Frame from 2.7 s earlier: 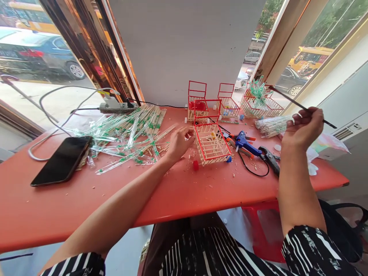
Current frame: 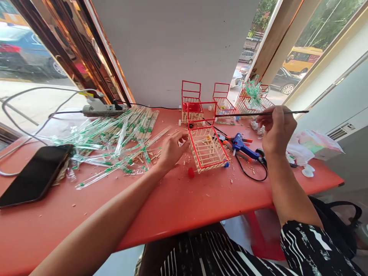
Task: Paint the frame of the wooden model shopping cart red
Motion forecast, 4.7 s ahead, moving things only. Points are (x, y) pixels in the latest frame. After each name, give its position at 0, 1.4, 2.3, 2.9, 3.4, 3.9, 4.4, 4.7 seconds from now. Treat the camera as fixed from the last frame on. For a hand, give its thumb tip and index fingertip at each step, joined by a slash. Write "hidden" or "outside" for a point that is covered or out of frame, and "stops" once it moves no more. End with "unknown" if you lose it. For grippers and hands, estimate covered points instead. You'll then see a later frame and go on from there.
long thin dark paintbrush: (259, 114) (259, 114) (256, 115) (236, 121) (241, 105) (237, 102) (243, 106) (238, 123)
right hand: (277, 104)/(265, 112) (271, 106)/(261, 113) (272, 105)/(262, 113) (244, 117)/(234, 122) (251, 98)/(240, 107) (245, 94)/(234, 102) (253, 98)/(243, 107) (247, 115)/(238, 124)

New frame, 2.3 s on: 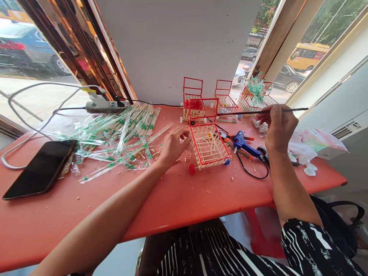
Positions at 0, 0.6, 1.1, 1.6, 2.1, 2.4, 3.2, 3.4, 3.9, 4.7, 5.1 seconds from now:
long thin dark paintbrush: (259, 112) (238, 118) (243, 101) (240, 98) (246, 103) (240, 120) (236, 132) (246, 133) (269, 154) (268, 127) (256, 116)
right hand: (275, 102)/(264, 110) (246, 114)/(236, 119) (254, 95)/(242, 104) (248, 90)/(236, 99) (256, 94)/(245, 104) (249, 112)/(240, 121) (241, 126)/(231, 133) (255, 127)/(241, 135) (267, 146)/(255, 153) (274, 113)/(267, 124) (265, 98)/(257, 112)

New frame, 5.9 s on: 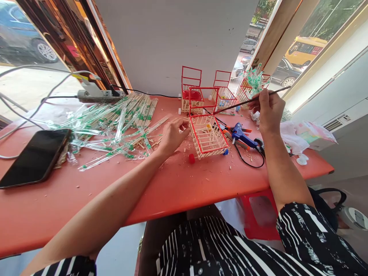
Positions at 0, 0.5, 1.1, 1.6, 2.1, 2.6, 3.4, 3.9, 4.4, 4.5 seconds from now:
long thin dark paintbrush: (251, 100) (252, 103) (255, 105) (256, 106) (252, 107) (254, 107) (258, 104) (261, 102) (267, 99) (269, 96)
right hand: (264, 86)/(252, 98) (266, 91)/(253, 102) (262, 99)/(254, 105) (264, 98)/(256, 104) (260, 100)/(252, 106) (262, 99)/(251, 107) (272, 96)/(262, 103) (275, 95)/(263, 101) (282, 92)/(269, 99) (287, 89)/(273, 95)

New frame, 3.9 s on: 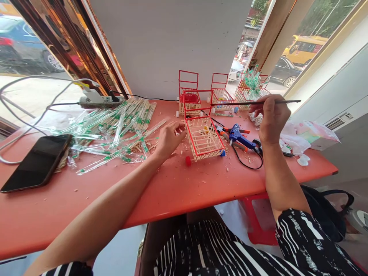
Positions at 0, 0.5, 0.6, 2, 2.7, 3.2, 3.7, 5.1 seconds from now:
long thin dark paintbrush: (256, 103) (261, 100) (263, 97) (247, 64) (235, 60) (234, 62) (226, 67) (265, 49)
left hand: (183, 133)/(187, 130) (183, 132)/(187, 130) (184, 132)/(188, 130) (180, 124)/(178, 133) (183, 133)/(188, 128) (181, 134)/(188, 128) (182, 130)/(188, 129) (184, 128)/(188, 130)
right hand: (269, 95)/(258, 101) (275, 92)/(263, 100) (280, 88)/(267, 95) (264, 39)/(243, 65) (246, 31)/(230, 60) (241, 32)/(230, 64) (227, 42)/(220, 73) (266, 35)/(252, 54)

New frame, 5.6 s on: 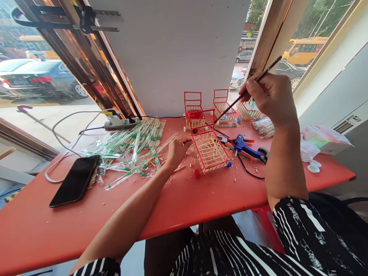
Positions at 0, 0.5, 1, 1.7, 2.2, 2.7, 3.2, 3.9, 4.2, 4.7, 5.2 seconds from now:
long thin dark paintbrush: (247, 90) (246, 91) (255, 81) (240, 106) (227, 125) (228, 129) (234, 132) (245, 137) (239, 136) (261, 129) (265, 126)
left hand: (190, 142)/(193, 143) (190, 142)/(193, 144) (190, 142)/(193, 144) (190, 142)/(194, 143) (179, 138)/(183, 139) (187, 144)/(191, 141) (190, 142)/(194, 143) stops
right hand: (242, 81)/(240, 96) (238, 82)/(238, 96) (251, 71)/(243, 87) (238, 96)/(237, 109) (231, 119)/(226, 127) (231, 124)/(225, 130) (234, 126)/(228, 135) (242, 129)/(238, 139) (236, 127)/(235, 138) (257, 119)/(254, 130) (261, 114)/(257, 126)

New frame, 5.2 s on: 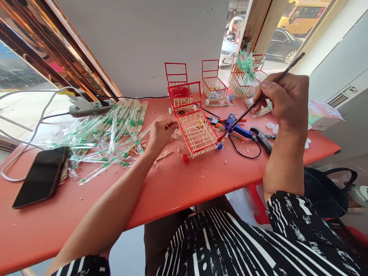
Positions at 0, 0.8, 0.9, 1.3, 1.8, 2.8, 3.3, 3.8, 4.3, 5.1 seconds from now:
long thin dark paintbrush: (261, 97) (245, 106) (237, 110) (255, 95) (250, 92) (238, 89) (232, 94) (226, 98) (220, 100) (223, 98)
left hand: (177, 125)/(180, 127) (177, 125)/(180, 127) (177, 125)/(180, 127) (177, 125)/(181, 127) (177, 125)/(181, 126) (157, 124)/(147, 127) (161, 128)/(152, 130) (165, 128)/(155, 131) (166, 129)/(156, 132) (168, 130)/(162, 133)
right hand: (257, 81)/(252, 98) (241, 90)/(239, 107) (233, 95)/(233, 111) (253, 78)/(248, 96) (249, 82)/(242, 99) (259, 71)/(254, 82) (237, 84)/(234, 99) (235, 89)/(228, 99) (227, 92)/(222, 107) (228, 91)/(221, 103)

